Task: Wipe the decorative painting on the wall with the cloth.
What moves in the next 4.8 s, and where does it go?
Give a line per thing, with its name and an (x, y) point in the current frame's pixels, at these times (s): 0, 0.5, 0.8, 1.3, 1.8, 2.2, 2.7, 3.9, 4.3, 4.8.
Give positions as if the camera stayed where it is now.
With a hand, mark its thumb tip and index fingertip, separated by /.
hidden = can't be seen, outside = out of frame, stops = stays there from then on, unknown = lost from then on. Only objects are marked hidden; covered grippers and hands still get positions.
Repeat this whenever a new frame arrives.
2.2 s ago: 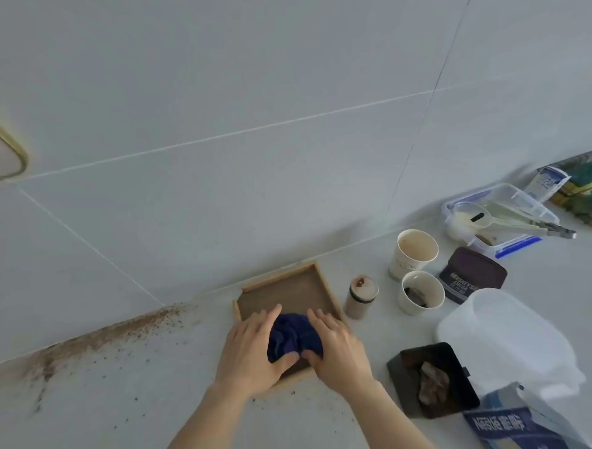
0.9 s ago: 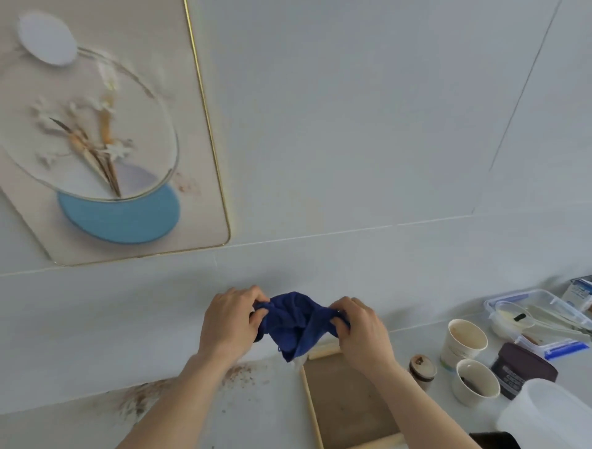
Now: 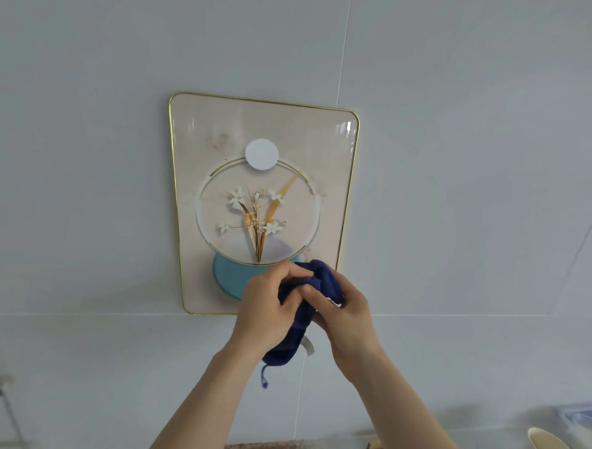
dark blue cloth: (302, 307) (315, 248) (318, 282) (322, 245) (327, 304) (340, 242) (315, 209) (325, 244) (279, 187) (223, 168)
left hand: (303, 286)/(311, 276) (284, 235)/(287, 203) (282, 233)/(285, 203) (281, 232)/(286, 201) (283, 234)/(288, 202) (286, 235)/(289, 200) (291, 218)/(276, 175) (288, 220)/(276, 175) (242, 199)/(197, 148) (232, 205)/(173, 134)
right hand: (305, 289)/(308, 268) (315, 264)/(305, 240) (324, 287)/(304, 275) (337, 246)/(322, 233) (340, 309)/(323, 291) (350, 232)/(341, 207) (312, 220)/(309, 204) (337, 245)/(318, 233) (280, 176)/(272, 152) (224, 163)/(207, 151)

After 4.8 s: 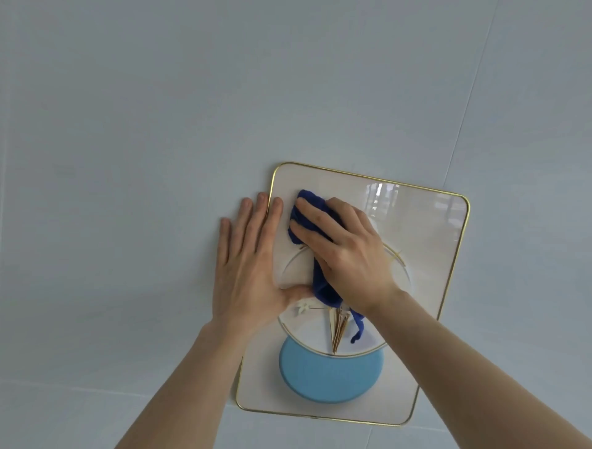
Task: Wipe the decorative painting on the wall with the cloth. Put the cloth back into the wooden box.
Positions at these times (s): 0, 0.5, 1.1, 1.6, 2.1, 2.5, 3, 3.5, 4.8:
dark blue cloth: (317, 243) (344, 243) (347, 247) (305, 303) (296, 292) (296, 286) (320, 293) (338, 380) outside
left hand: (319, 284)/(269, 199) (316, 290)/(268, 197) (318, 289)/(267, 197) (289, 317)/(262, 206) (284, 315)/(258, 208) (284, 315)/(257, 208) (285, 317)/(257, 209) (287, 319)/(257, 212) outside
right hand: (320, 238)/(302, 221) (355, 229)/(343, 208) (356, 237)/(344, 217) (316, 293)/(293, 276) (304, 277)/(285, 278) (309, 278)/(289, 268) (332, 285)/(320, 272) (335, 349)/(313, 338) outside

